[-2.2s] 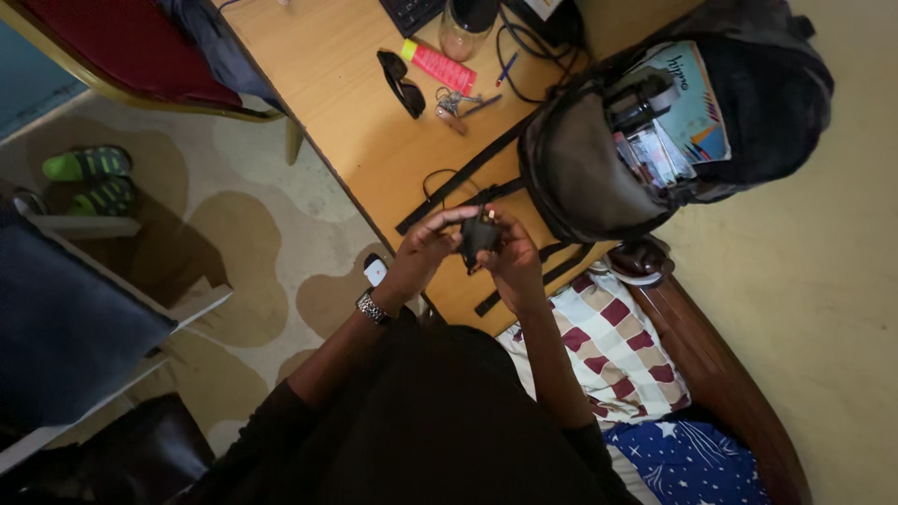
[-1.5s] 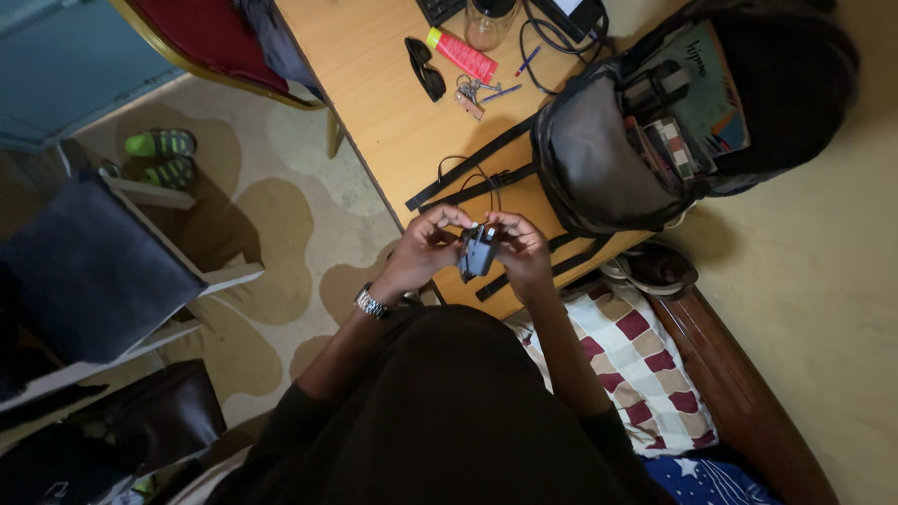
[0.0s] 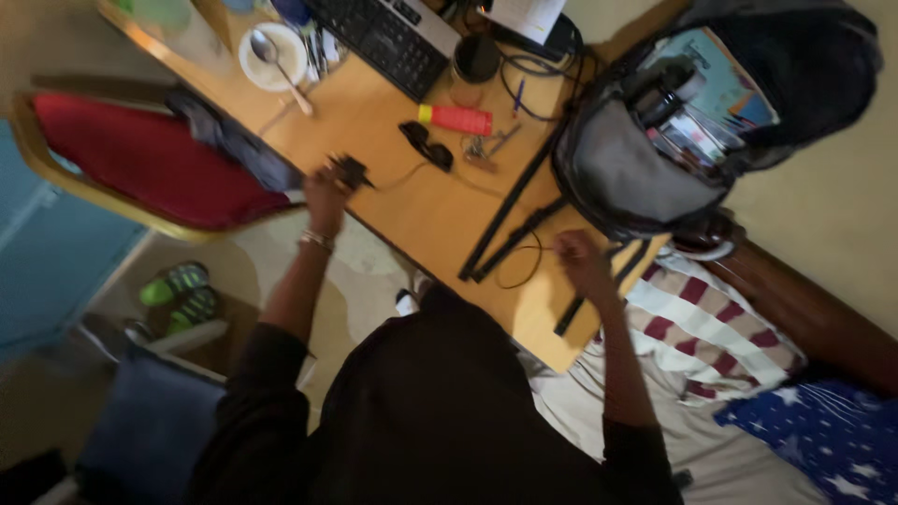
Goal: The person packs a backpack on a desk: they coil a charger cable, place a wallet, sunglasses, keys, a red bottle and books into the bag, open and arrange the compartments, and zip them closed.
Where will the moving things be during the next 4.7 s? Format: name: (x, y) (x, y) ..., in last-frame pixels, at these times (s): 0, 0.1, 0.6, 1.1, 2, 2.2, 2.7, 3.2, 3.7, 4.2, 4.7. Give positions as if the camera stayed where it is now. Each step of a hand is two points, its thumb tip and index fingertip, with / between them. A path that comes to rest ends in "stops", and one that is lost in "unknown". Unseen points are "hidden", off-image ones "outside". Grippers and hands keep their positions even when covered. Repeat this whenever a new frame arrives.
black charger with cable: (349, 173) (366, 179) (347, 115) (436, 101) stops
blue pencil: (518, 95) (518, 95) (518, 95) (518, 95) (435, 147) (409, 195) (423, 290) (454, 298) (632, 221) (793, 113) (831, 77)
blue ballpoint pen: (504, 139) (504, 139) (504, 139) (515, 151) (542, 179) (538, 191) (499, 289) (560, 285) (669, 206) hidden hidden
gray camouflage backpack: (699, 119) (699, 119) (699, 119) (699, 119) (699, 119) (699, 119) (699, 119) (699, 119) (699, 119) (699, 119) (715, 57)
left hand: (335, 164)/(338, 169) (351, 162)/(352, 164) (337, 119)/(328, 111) (473, 96)/(474, 93) (447, 152)/(445, 130) (424, 205)/(419, 181) (423, 318)/(431, 305) (479, 331)/(474, 315) (690, 228)/(687, 220) (821, 116)/(820, 96) (779, 56)/(803, 27)
right hand: (555, 248)/(555, 240) (503, 234)/(503, 233) (458, 157)/(457, 134) (474, 131)/(482, 126) (531, 182)/(540, 175) (529, 202)/(538, 189) (490, 316)/(497, 301) (564, 307)/(565, 297) (710, 213)/(704, 202) outside/(865, 95) (891, 21)/outside

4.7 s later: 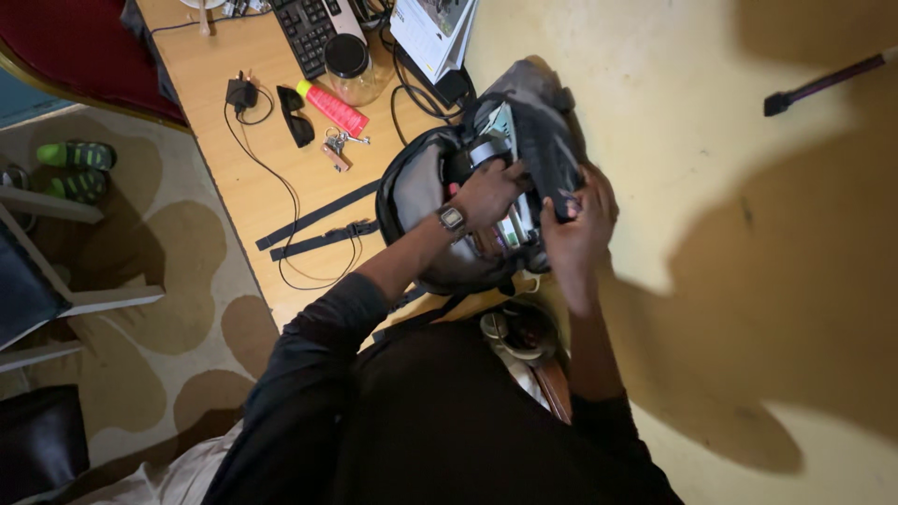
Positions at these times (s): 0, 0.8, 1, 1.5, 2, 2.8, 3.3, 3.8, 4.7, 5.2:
blue pencil: (527, 238) (563, 198) (561, 197) (526, 257) (400, 216) (413, 222) (400, 229) (412, 226) hidden hidden
blue ballpoint pen: hidden (541, 204) (542, 200) (477, 206) (417, 211) hidden hidden hidden hidden hidden
gray camouflage backpack: (484, 182) (416, 218) (416, 225) (417, 224) (422, 225) (413, 227) (408, 225) (414, 227) (429, 208) (489, 189)
left hand: (508, 201)/(530, 185) (391, 260)/(387, 252) (378, 278)/(390, 265) (385, 261)/(405, 250) (385, 249)/(400, 239) (386, 247)/(376, 244) (388, 242)/(394, 214) (381, 235)/(384, 228) (407, 209)/(415, 199) (399, 239)/(361, 225)
right hand: (548, 202)/(579, 172) (484, 236)/(530, 226) (486, 236)/(526, 228) (472, 284)/(458, 289) (416, 226)/(429, 226) (424, 234)/(434, 217) (412, 238)/(406, 228) (421, 241)/(425, 237) (476, 210)/(492, 172) (568, 174)/(589, 141)

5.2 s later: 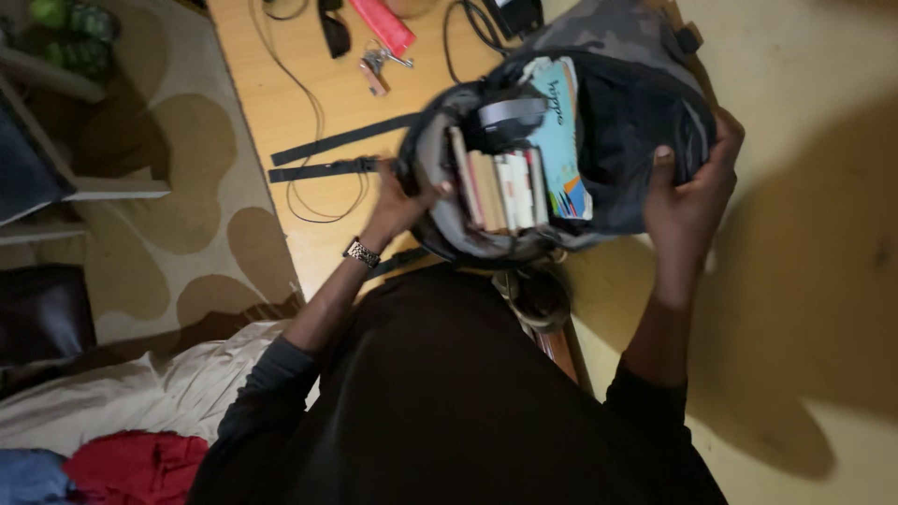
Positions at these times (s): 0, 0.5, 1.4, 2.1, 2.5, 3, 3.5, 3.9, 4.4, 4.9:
gray camouflage backpack: (550, 147) (517, 148) (434, 126) (448, 120) (437, 121) (437, 121) (437, 121) (437, 121) (437, 121) (426, 131)
black leather wallet: hidden hidden (509, 217) (518, 195) (520, 206) (527, 231) (430, 237) (239, 251) (176, 235) (207, 185)
left hand: (445, 187)/(404, 163) (381, 209)/(378, 211) (325, 179)/(319, 179) (379, 160)/(332, 142) (502, 234)/(494, 216) (512, 241)/(508, 222) (408, 222)/(425, 208) (226, 224)/(306, 218) (186, 196)/(219, 225) (209, 153)/(241, 160)
right hand: (665, 152)/(705, 118) (655, 132)/(685, 100) (558, 93)/(579, 70) (493, 228)/(517, 202) (497, 236)/(520, 211) (509, 256)/(544, 219) (454, 249)/(457, 228) (328, 234)/(324, 223) (237, 214)/(256, 176) (346, 184)/(367, 189)

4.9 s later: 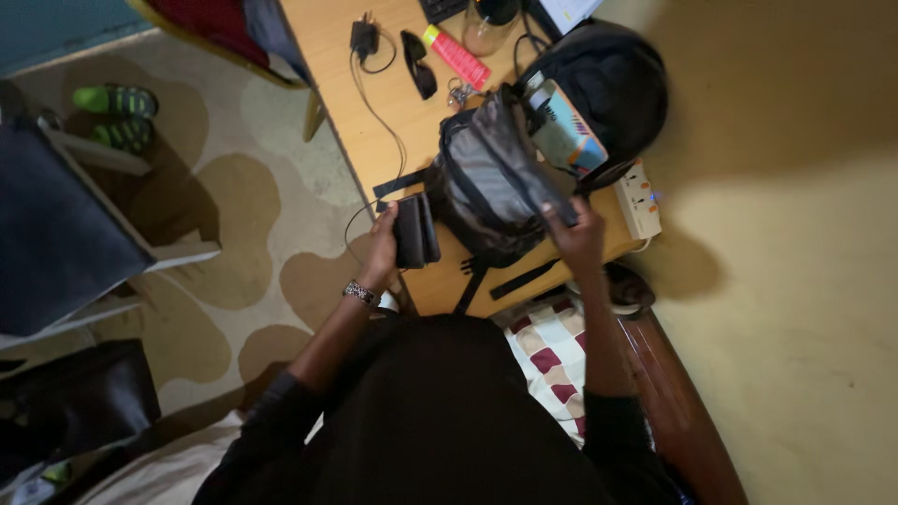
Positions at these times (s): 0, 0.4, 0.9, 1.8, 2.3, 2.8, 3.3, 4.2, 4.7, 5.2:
gray camouflage backpack: (540, 147) (529, 150) (550, 155) (539, 154) (526, 168) (524, 201) (526, 229) (506, 233) (502, 238) (498, 238)
black leather wallet: (415, 231) (395, 136) (405, 104) stops
left hand: (391, 204)/(401, 205) (378, 131)/(377, 140) (393, 115)/(371, 111) (533, 194)/(536, 152) (580, 189)/(575, 96) (565, 202)/(601, 157) (566, 259)/(584, 221) (541, 282)/(534, 239) (591, 172)/(566, 146) (545, 158)/(577, 151)
right hand: (545, 206)/(556, 207) (614, 147)/(619, 155) (596, 146)/(601, 151) (662, 105)/(660, 110) (654, 142)/(648, 135) (678, 255)/(674, 235) (679, 227)/(683, 208) (606, 282)/(634, 253) (629, 229)/(624, 209) (615, 221)/(611, 207)

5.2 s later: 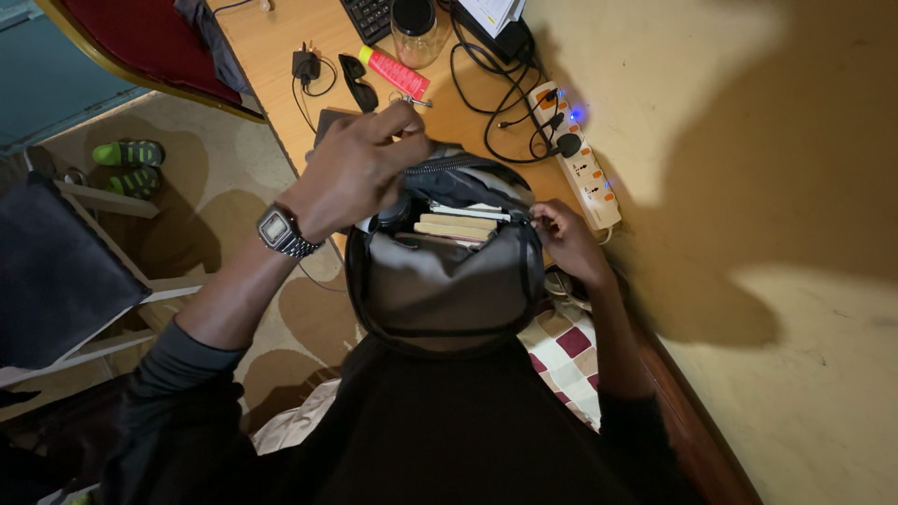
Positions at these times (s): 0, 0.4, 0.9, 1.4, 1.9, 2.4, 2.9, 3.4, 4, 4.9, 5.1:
gray camouflage backpack: (443, 250) (441, 246) (441, 244) (434, 236) (435, 234) (428, 232) (404, 205) (402, 175) (408, 169) (440, 197) (431, 198)
left hand: (393, 162)/(416, 152) (396, 152)/(440, 137) (405, 161)/(440, 151) (433, 213)/(434, 176) (453, 208)/(472, 195) (451, 216)/(470, 206) (505, 255)/(507, 206) (502, 249)/(521, 229) (491, 226)/(513, 210) (440, 214)/(455, 207) (477, 231)/(487, 221)
right hand: (535, 222)/(532, 209) (542, 213)/(551, 219) (562, 203)/(566, 225) (558, 199)/(563, 221) (557, 201)/(564, 221) (554, 204)/(567, 226) (548, 207)/(561, 227) (523, 242)/(544, 240) (511, 229)/(518, 204) (530, 245)/(542, 219) (495, 263)/(509, 208)

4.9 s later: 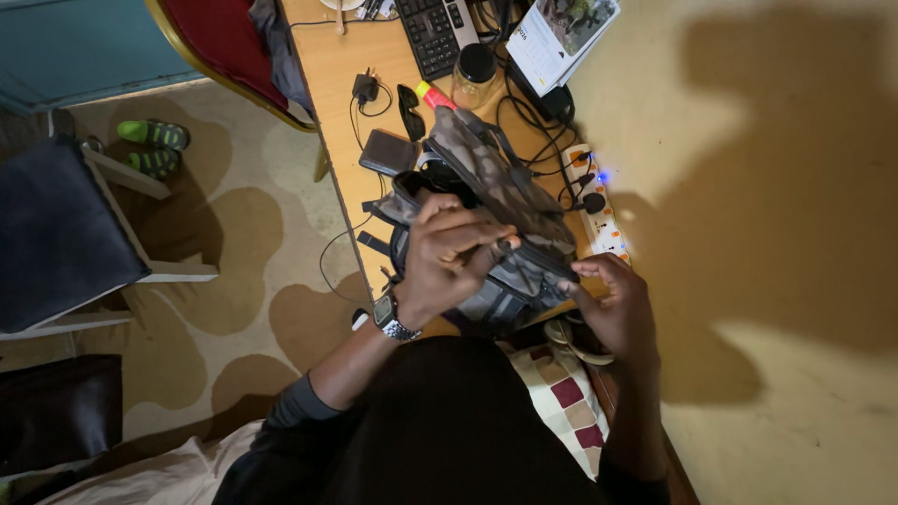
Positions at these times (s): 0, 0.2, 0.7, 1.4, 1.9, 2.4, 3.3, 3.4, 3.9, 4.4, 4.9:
gray camouflage backpack: (484, 227) (481, 225) (510, 259) (498, 261) (511, 252) (513, 258) (594, 263) (594, 261) (615, 273) stops
left hand: (488, 242)/(504, 238) (520, 263)/(533, 255) (479, 221)/(473, 229) (456, 179)/(446, 195) (460, 189)/(449, 201) (442, 209)/(432, 218) (572, 211)/(565, 202) (574, 213)/(569, 202) (452, 256)/(452, 235) (343, 219)/(335, 191) (347, 206)/(348, 203)
right hand: (559, 285)/(573, 263) (532, 295)/(554, 247) (564, 295)/(574, 274) (520, 238)/(533, 234) (487, 215)/(485, 208) (557, 219)/(561, 229) (739, 171)/(737, 173) (721, 172)/(730, 166) (432, 255)/(435, 241) (349, 219)/(364, 199) (355, 212)/(368, 198)

